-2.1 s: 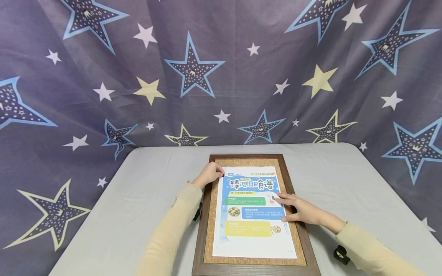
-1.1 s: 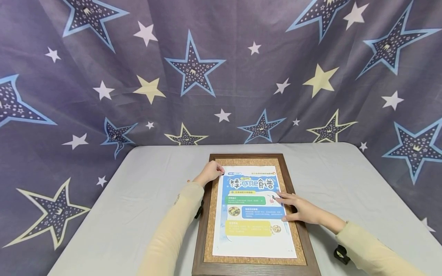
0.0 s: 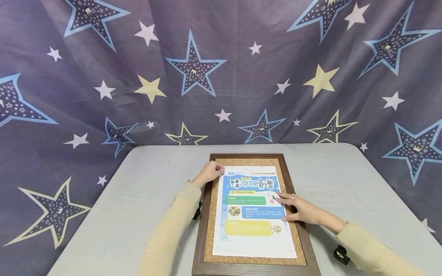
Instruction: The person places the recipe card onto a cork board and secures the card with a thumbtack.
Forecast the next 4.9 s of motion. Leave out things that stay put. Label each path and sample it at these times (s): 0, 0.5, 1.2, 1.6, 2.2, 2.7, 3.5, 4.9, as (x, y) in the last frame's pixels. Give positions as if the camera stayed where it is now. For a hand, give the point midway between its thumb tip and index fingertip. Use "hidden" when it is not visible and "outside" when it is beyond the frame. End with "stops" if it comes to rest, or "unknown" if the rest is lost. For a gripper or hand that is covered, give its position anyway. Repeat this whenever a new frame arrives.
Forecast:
left hand: (220, 170) (216, 172) (208, 173) (202, 174) (192, 178) (187, 182) (184, 186) (183, 185)

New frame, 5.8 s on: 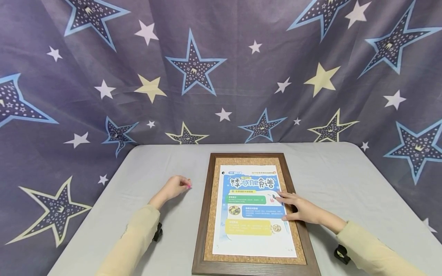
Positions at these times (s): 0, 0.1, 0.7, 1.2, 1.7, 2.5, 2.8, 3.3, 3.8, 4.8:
pink thumbtack: (189, 186) (190, 186) (205, 188) (220, 195) (234, 204) (257, 219) (266, 224) (276, 236) (283, 244) (289, 250)
left hand: (185, 186) (187, 186) (201, 189) (217, 194) (230, 203) (253, 217) (262, 223) (271, 234) (278, 243) (284, 248)

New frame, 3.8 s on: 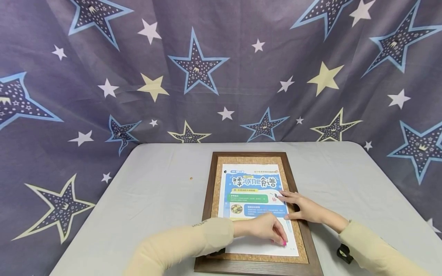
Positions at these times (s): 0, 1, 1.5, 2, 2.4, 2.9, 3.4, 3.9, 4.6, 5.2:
left hand: (280, 242) (285, 247) (286, 247) (286, 246) (285, 246) (284, 245) (285, 245) (285, 244) (271, 233) (250, 214)

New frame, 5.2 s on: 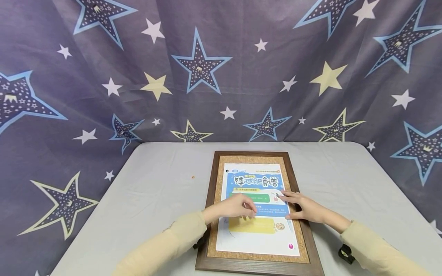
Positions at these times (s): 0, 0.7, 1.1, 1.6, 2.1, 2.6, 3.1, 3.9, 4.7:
left hand: (251, 213) (223, 193) (207, 183) (196, 180) (192, 179) stops

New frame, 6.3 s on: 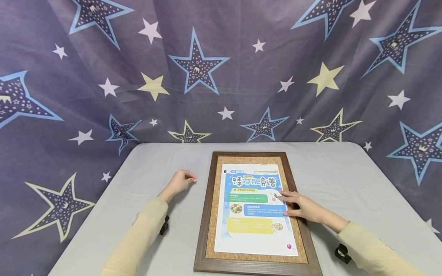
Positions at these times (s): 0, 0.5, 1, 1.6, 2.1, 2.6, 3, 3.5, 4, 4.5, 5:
orange thumbtack: (195, 180) (199, 185) (208, 192) (217, 206) (219, 220) (220, 235) (219, 243) stops
left hand: (191, 179) (197, 183) (206, 191) (213, 205) (217, 219) (218, 233) (216, 240) stops

